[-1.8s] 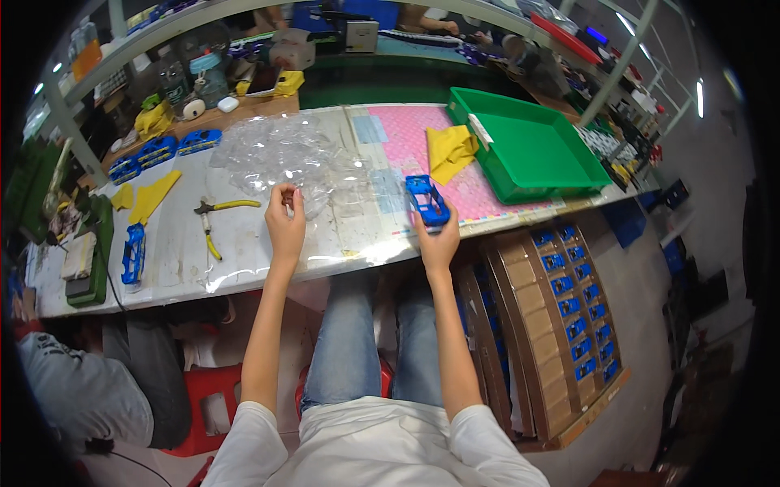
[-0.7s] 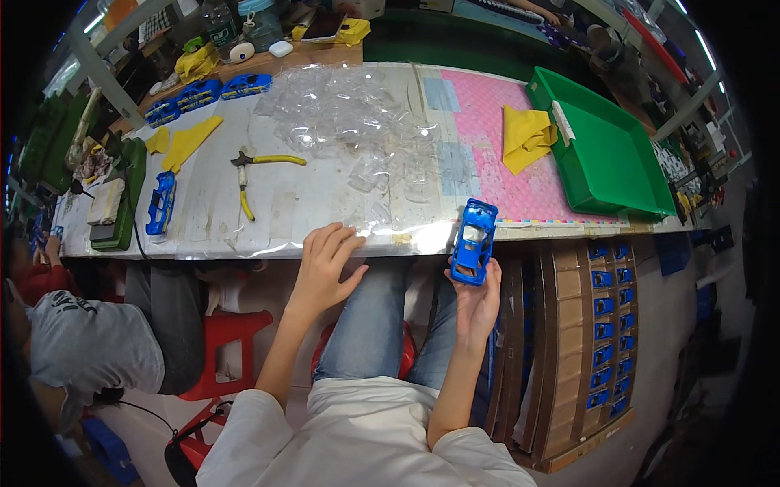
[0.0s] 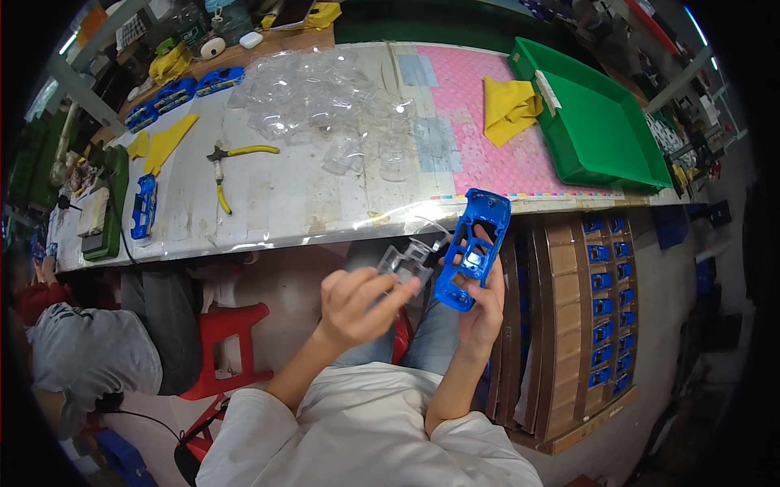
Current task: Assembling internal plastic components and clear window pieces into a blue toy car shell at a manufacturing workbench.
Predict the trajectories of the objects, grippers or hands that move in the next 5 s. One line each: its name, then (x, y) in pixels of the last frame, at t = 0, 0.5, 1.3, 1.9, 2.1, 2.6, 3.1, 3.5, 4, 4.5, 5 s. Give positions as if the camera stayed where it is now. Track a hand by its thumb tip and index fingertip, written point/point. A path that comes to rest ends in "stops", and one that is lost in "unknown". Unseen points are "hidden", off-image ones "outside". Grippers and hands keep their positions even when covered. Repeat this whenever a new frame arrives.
blue toy car shell: (472, 250) (480, 269) (490, 269) (483, 271) (481, 273) (462, 274) (454, 278) (447, 289) stops
clear plastic window piece: (412, 256) (458, 299) (407, 287) (456, 301) (454, 305) (453, 285) (454, 280) (449, 292) stops
left hand: (394, 292)/(414, 282) (432, 335)/(455, 331) (391, 313)/(408, 300) (434, 340)/(451, 336) (434, 339)/(454, 335) (436, 320)/(455, 317) (457, 334)/(454, 287) (434, 276)/(420, 237) (439, 277)/(435, 263) (436, 278)/(434, 262) (443, 275)/(445, 261)
right hand: (473, 287)/(481, 231) (510, 290)/(479, 238) (516, 286)/(496, 238) (515, 289)/(490, 243) (514, 291)/(486, 244) (492, 294)/(474, 247) (483, 297)/(468, 246) (479, 306)/(460, 254) (457, 282)/(454, 276) (452, 282)/(450, 277) (459, 281)/(455, 278)

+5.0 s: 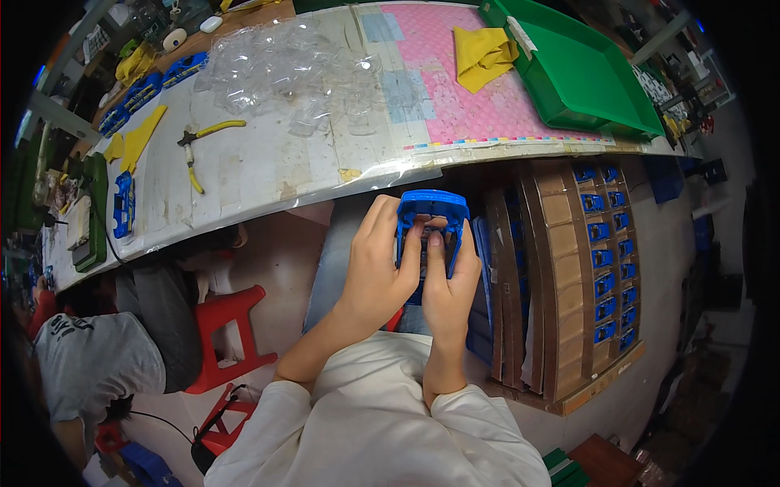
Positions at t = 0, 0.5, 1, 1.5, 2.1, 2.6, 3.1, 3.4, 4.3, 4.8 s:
blue toy car shell: (430, 243) (432, 242) (414, 231) (422, 228) (422, 221) (388, 190) (271, 160) (260, 158) (272, 148) (270, 149)
clear plastic window piece: (429, 245) (431, 243) (416, 231) (422, 227) (422, 220) (390, 186) (270, 160) (260, 158) (272, 148) (270, 149)
green plastic tray: (570, 69) (570, 69) (570, 69) (570, 69) (570, 69) (570, 69) (588, 66) (594, 67) (576, 26) outside
left hand: (419, 224)/(419, 209) (419, 223)/(421, 210) (408, 213)/(400, 198) (422, 236)/(419, 220) (422, 234)/(424, 209) (390, 199)/(384, 182) (261, 172)/(255, 160) (255, 171)/(243, 159) (265, 163)/(254, 149) unknown
right hand: (437, 230)/(433, 226) (437, 233)/(437, 224) (422, 241)/(416, 227) (430, 236)/(423, 224) (429, 231)/(422, 220) (394, 219)/(399, 199) (550, 96)/(571, 92) (550, 107)/(560, 110) (468, 8)/(479, 7) (477, 35)/(494, 21)

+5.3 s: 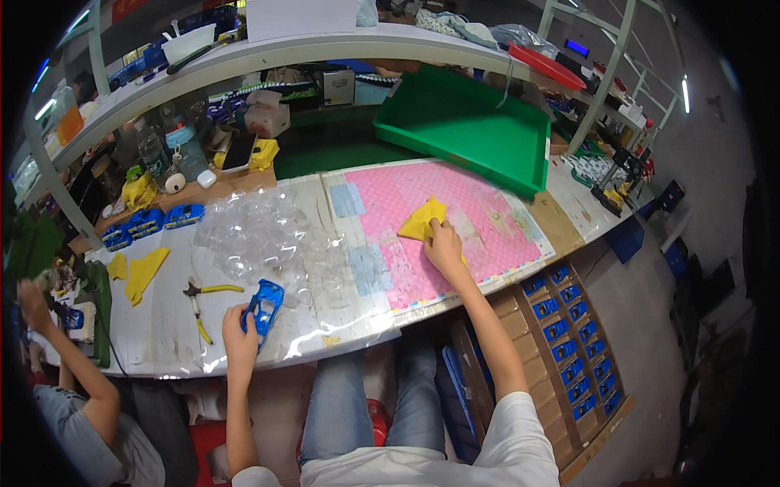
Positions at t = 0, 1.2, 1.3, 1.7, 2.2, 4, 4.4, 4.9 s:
blue toy car shell: (262, 313) (343, 373) (341, 373) (329, 371) (252, 326) (235, 336) (275, 334) (324, 357)
clear plastic window piece: (262, 313) (344, 373) (343, 373) (330, 370) (252, 326) (236, 334) (275, 332) (323, 354)
yellow cloth: (423, 220) (429, 235) stops
small clear plastic piece: hidden hidden hidden hidden (421, 308) (404, 148) hidden hidden
left hand: (250, 316)/(248, 309) (331, 379)/(327, 364) (331, 379)/(327, 365) (323, 374)/(320, 363) (246, 331)/(241, 326) (233, 333)/(227, 328) (269, 335)/(262, 327) (310, 364)/(297, 347)
right hand: (428, 238)/(432, 225) (341, 374)/(344, 356) (340, 375)/(343, 357) (331, 382)/(336, 359) (404, 305)/(416, 284) (423, 164)/(419, 150) (369, 298)/(369, 264) (327, 370)/(322, 351)

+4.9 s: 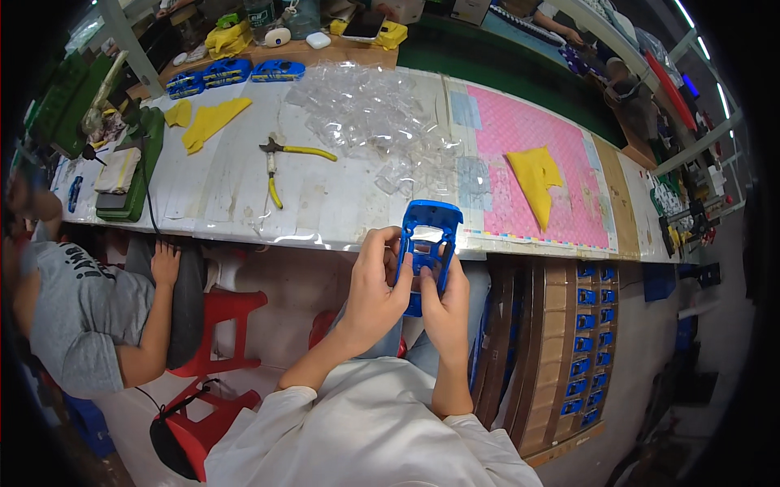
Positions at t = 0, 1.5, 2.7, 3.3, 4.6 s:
blue toy car shell: (427, 256) (443, 274) (444, 273) (198, 169) (133, 162)
clear plastic window piece: (427, 252) (435, 272) (426, 276) (196, 169) hidden
blue toy car shell: (585, 321) (585, 321) (585, 321) (582, 349) (591, 319)
left hand: (410, 258)/(401, 236) (424, 283)/(421, 264) (419, 268)/(416, 256) (189, 163)/(182, 170) (478, 175)/(485, 165)
right hand: (423, 270)/(425, 248) (434, 287)/(436, 281) (433, 274)/(440, 264) (581, 335)/(589, 339) (592, 319)/(608, 325)

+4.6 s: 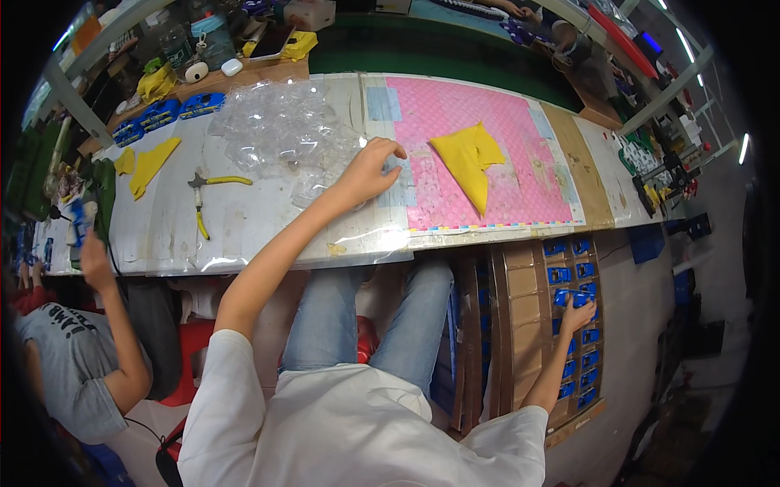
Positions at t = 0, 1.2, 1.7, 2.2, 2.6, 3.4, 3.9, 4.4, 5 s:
blue toy car shell: (572, 297) (433, 330) (425, 334) (380, 335) (372, 343) (373, 318) (378, 320) (382, 319) (368, 318)
clear plastic window piece: hidden (396, 132) (389, 285) (347, 286) (341, 295) (316, 299) (329, 304) (355, 328) (378, 326)
left hand: (398, 170)/(403, 158) (405, 127)/(404, 124) (378, 270)/(379, 266) (344, 314)/(341, 285) (362, 309)/(352, 284) (312, 331)/(317, 327) (323, 330)/(329, 323) (340, 359)/(344, 359) (361, 360)/(368, 358)
right hand: (573, 297)/(591, 300) (456, 315)/(423, 315) (472, 308)/(413, 284) (433, 309)/(382, 286) (429, 321)/(368, 300) (438, 300)/(378, 302) (437, 298)/(382, 301) (440, 299)/(396, 290) (416, 304)/(387, 290)

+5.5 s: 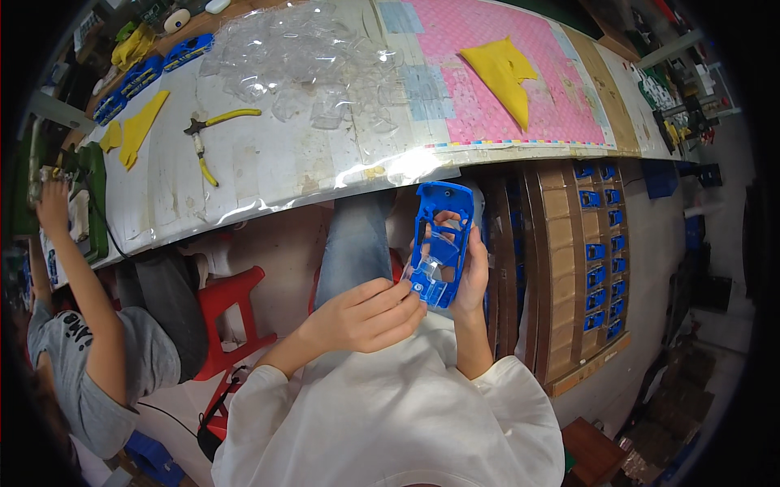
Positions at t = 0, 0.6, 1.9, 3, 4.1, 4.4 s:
blue toy car shell: (440, 245) (429, 250) (418, 253) (399, 234) (393, 238) (403, 231)
clear plastic window piece: (430, 268) (427, 264) (418, 254) (401, 234) (394, 235) (404, 227)
left hand: (408, 309)/(418, 305) (412, 301)/(424, 297) (409, 233)/(396, 219) (393, 218)/(385, 197) (408, 242)/(399, 220) (408, 246)/(402, 217)
right hand: (478, 225)/(441, 213) (469, 232)/(435, 216) (424, 239)/(419, 230) (412, 249)/(408, 227) (415, 248)/(410, 228) (416, 244)/(411, 224)

